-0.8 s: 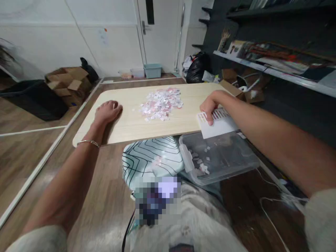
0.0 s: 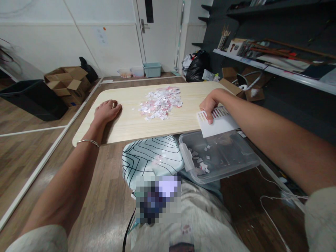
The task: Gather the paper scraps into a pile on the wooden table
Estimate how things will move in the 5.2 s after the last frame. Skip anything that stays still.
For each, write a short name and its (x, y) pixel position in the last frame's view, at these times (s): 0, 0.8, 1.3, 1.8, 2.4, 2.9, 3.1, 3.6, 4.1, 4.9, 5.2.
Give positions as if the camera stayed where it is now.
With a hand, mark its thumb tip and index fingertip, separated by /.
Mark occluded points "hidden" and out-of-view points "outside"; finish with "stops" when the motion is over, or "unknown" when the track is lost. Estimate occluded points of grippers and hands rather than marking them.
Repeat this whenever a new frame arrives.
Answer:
clear plastic bin: (218, 155) (218, 155) (219, 156) (218, 154) (213, 151) (208, 148) (206, 149) (207, 148) stops
left hand: (121, 105)/(119, 106) (136, 108)/(137, 108) (202, 190)/(199, 162) (202, 185)/(191, 168) (202, 182)/(191, 168) (200, 176)/(189, 165) (196, 174)/(188, 162) (186, 170)/(188, 164) (179, 168)/(192, 163) (175, 175)/(195, 176) (181, 177)/(185, 169)

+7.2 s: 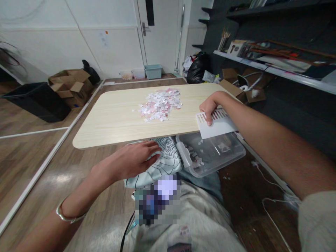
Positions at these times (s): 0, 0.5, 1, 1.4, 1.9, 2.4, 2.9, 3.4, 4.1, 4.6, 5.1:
white slotted plastic scraper: (216, 123) (217, 124) (217, 124) (217, 123) (217, 123) (216, 123) (216, 123) (216, 123) (209, 111) (190, 104) (196, 104)
left hand: (158, 155)/(160, 153) (191, 174)/(201, 170) (177, 160)/(185, 162) (179, 160)/(187, 163) (179, 161)/(183, 166) (176, 157)/(188, 160) (174, 150)/(183, 143) (117, 95)/(114, 101) (113, 109)/(112, 115) stops
right hand: (209, 127)/(209, 122) (209, 126)/(209, 123) (209, 126)/(209, 122) (209, 126)/(208, 122) (209, 126)/(209, 122) (209, 126)/(209, 122) (209, 126)/(209, 122) (209, 126)/(209, 122) (199, 116)/(203, 109) (194, 107)/(197, 108) (201, 106)/(200, 107)

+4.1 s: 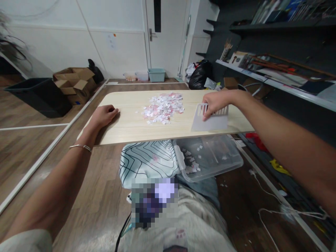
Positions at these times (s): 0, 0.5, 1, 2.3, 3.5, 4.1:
white slotted plastic scraper: (211, 118) (193, 109) (198, 110) (220, 122) (210, 133) (211, 135)
right hand: (200, 122)/(205, 115) (196, 113)/(199, 114) (202, 112)/(201, 112) (208, 115)/(210, 116) (199, 124)/(200, 123) (201, 127)/(202, 126)

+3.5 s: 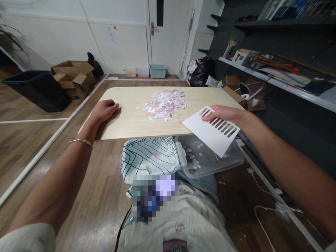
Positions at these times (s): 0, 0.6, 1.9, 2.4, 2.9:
white slotted plastic scraper: (212, 130) (213, 132) (210, 128) (223, 120) (215, 121)
left hand: (119, 105)/(116, 110) (119, 105)/(115, 110) (101, 95)/(99, 101) (133, 196)/(129, 206) (140, 197)/(137, 207)
right hand: (201, 122)/(202, 121) (203, 124)/(204, 123) (198, 124)/(203, 121) (218, 117)/(224, 118) (210, 118)/(224, 122)

